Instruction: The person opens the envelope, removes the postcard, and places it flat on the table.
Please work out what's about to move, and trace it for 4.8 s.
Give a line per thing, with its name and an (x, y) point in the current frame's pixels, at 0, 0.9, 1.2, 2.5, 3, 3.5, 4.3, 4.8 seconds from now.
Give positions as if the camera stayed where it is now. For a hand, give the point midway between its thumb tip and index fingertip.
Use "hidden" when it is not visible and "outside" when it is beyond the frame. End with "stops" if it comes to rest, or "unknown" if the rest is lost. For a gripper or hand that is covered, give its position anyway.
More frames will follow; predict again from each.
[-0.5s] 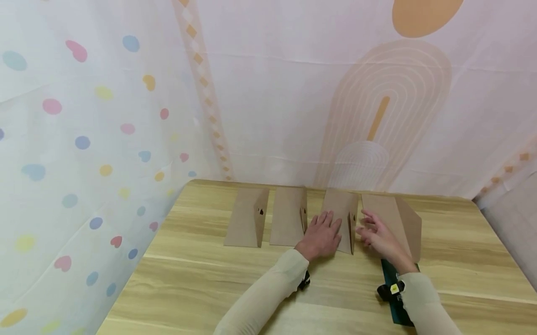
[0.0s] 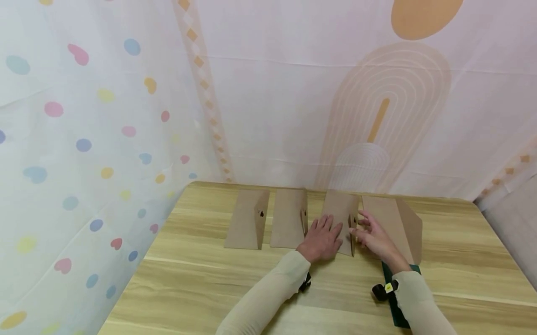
right hand: (341, 218) (337, 219) (338, 219) (341, 216) (343, 218) (348, 220) stops

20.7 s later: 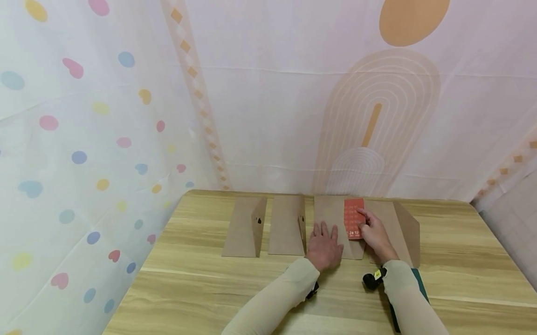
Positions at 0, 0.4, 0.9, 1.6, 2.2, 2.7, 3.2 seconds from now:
red postcard: (354, 219) (355, 220) (357, 219) (359, 218) (363, 218) (366, 216) hidden
right hand: (345, 213) (346, 215) (349, 215) (353, 214) (358, 213) (363, 211) unknown

